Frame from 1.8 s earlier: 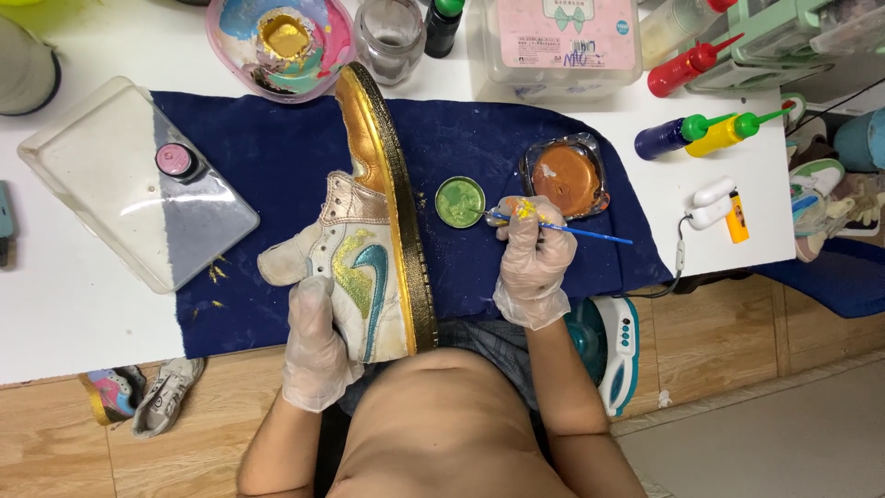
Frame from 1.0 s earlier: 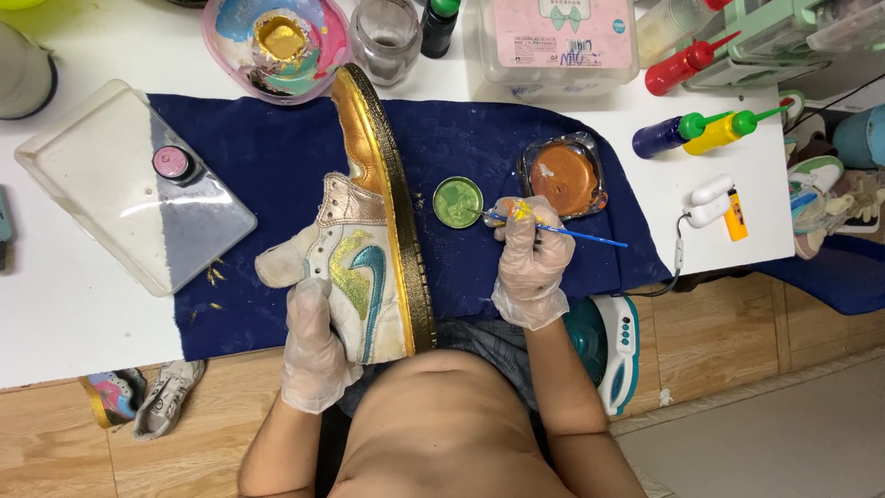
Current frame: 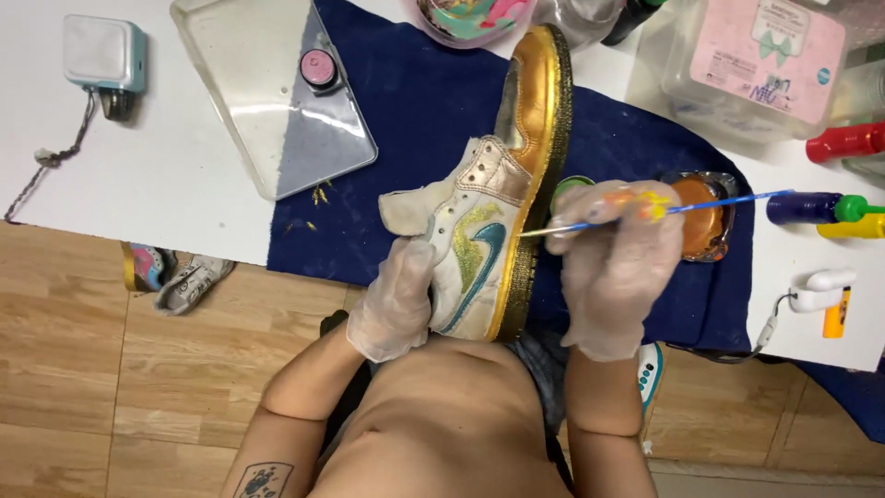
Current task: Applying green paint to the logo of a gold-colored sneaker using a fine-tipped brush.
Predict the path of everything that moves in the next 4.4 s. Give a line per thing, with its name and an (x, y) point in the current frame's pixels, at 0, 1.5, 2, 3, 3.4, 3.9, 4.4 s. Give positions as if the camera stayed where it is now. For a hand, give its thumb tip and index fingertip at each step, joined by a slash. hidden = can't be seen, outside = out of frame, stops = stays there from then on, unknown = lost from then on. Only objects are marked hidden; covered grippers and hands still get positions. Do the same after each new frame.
gold and white sneaker: (495, 201) (494, 200) (488, 201) (459, 193) stops
blue fine-tipped paintbrush: (657, 212) (616, 219) (606, 216) (588, 224) (598, 250) (582, 245) (582, 251)
left hand: (433, 244)/(460, 263) (422, 243)/(432, 312) (412, 247)/(431, 320) (381, 229)/(439, 234) (385, 233)/(441, 233) (383, 231)/(442, 225) (392, 233)/(449, 226)
right hand: (662, 202)/(609, 223) (536, 205)/(532, 226) (539, 200)/(528, 215) (531, 203)/(519, 223) (549, 224)/(533, 241) (517, 231)/(531, 243) (513, 228)/(533, 245)

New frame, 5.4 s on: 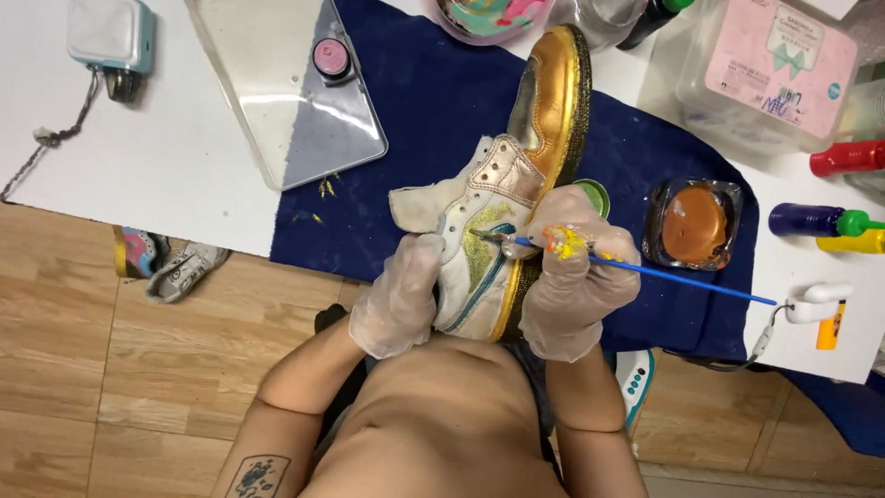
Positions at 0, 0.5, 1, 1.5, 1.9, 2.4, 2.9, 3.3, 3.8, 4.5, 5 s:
left hand: (432, 264)/(428, 276) (439, 237)/(423, 277) (437, 249)/(427, 277) (436, 247)/(439, 256) (437, 250)/(441, 262) (441, 241)/(429, 279) (436, 251)/(424, 277) (436, 256)/(426, 279) (431, 243)/(450, 257) (435, 266)/(444, 254) (438, 241)/(429, 286)
right hand: (564, 237)/(559, 247) (516, 240)/(541, 241) (552, 237)/(550, 249) (549, 238)/(548, 257) (556, 243)/(555, 255) (555, 239)/(551, 255) (554, 241)/(545, 250) (526, 244)/(539, 257) (545, 230)/(549, 240) (554, 237)/(546, 252) (529, 229)/(533, 231)

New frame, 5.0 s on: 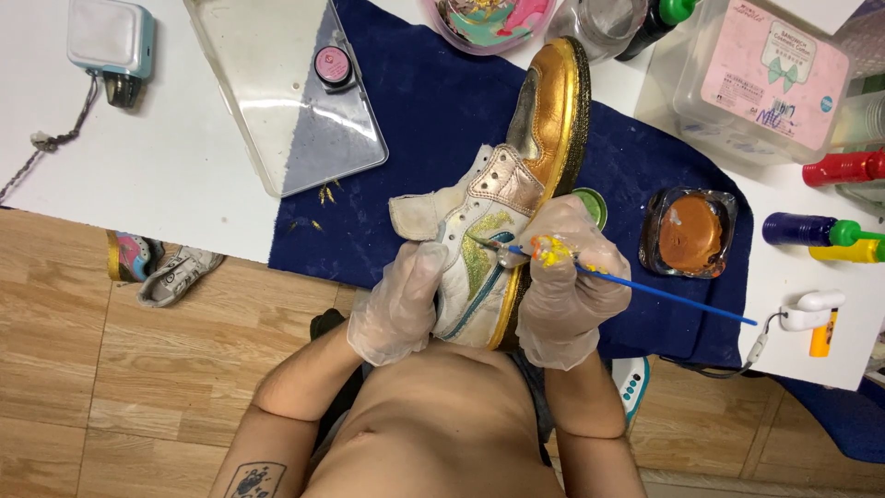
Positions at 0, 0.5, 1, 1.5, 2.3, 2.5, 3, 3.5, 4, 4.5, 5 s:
gold and white sneaker: (503, 208) (504, 208) (504, 208) (502, 210) (503, 208) (500, 204) (498, 227) (509, 258) (508, 274) (464, 249) (485, 201)
blue fine-tipped paintbrush: (613, 279) (613, 279) (620, 278) (612, 280) (635, 274) (637, 274) (727, 333) (722, 323) (722, 316) (705, 309) (678, 298)
left hand: (440, 248)/(430, 292) (441, 253)/(436, 283) (443, 258)/(449, 275) (442, 253)/(449, 264) (433, 250)/(429, 271) (424, 246)/(440, 235) (441, 229)/(474, 253) (440, 259)/(449, 273) (439, 269)/(414, 293) (410, 246)/(405, 283) (437, 248)/(428, 324)
right hand: (532, 239)/(535, 240) (552, 245)/(550, 251) (541, 235)/(534, 243) (550, 249)/(530, 257) (576, 248)/(569, 269) (599, 250)/(589, 275) (723, 314)/(685, 328) (719, 305)/(672, 313) (715, 292)/(692, 306) (694, 281)/(673, 293) (640, 261)/(645, 264)

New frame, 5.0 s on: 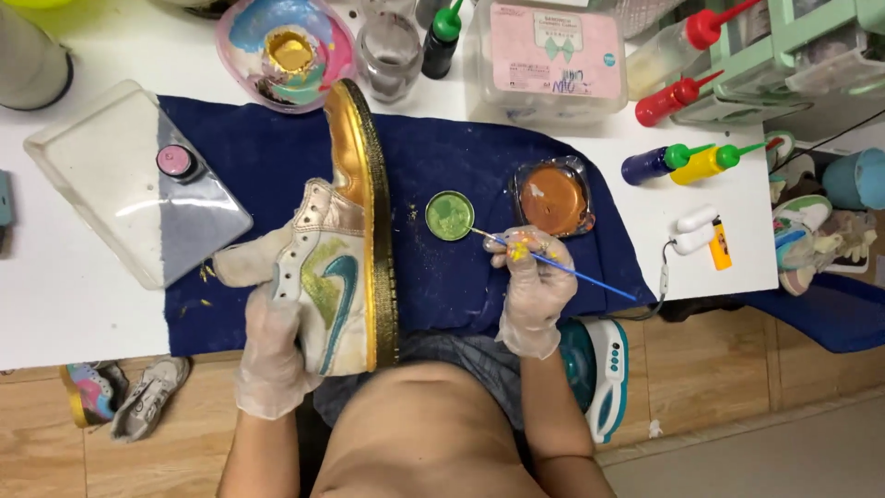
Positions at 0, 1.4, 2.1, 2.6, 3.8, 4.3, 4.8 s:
gold and white sneaker: (339, 238) (354, 237) stops
blue fine-tipped paintbrush: (553, 264) (513, 259) (512, 260) (511, 260) (519, 256) stops
left hand: (303, 293)/(324, 364) (319, 296)/(332, 331) (317, 293)/(328, 319) (316, 293)/(327, 313) (312, 289)/(328, 298) (310, 289)/(328, 292) (309, 289)/(329, 286)
right hand: (510, 243)/(518, 245) (469, 231)/(478, 237) (472, 235)/(479, 244) (472, 230)/(478, 243) (479, 228)/(484, 245) stops

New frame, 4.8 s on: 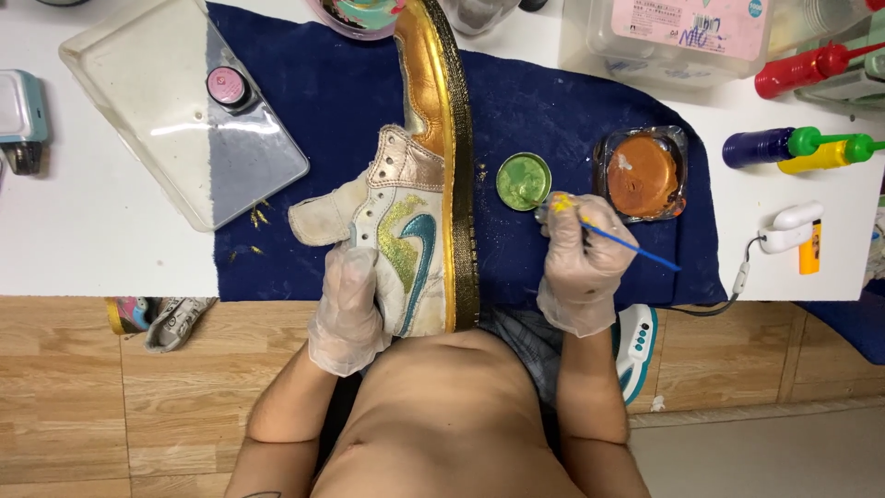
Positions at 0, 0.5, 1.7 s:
blue fine-tipped paintbrush: (599, 231) (608, 230) (614, 242)
left hand: (359, 237)/(379, 236) (357, 236)/(380, 231) (366, 246)/(389, 252)
right hand: (555, 192)/(553, 214) (561, 194)/(556, 216) (582, 208)/(572, 212)

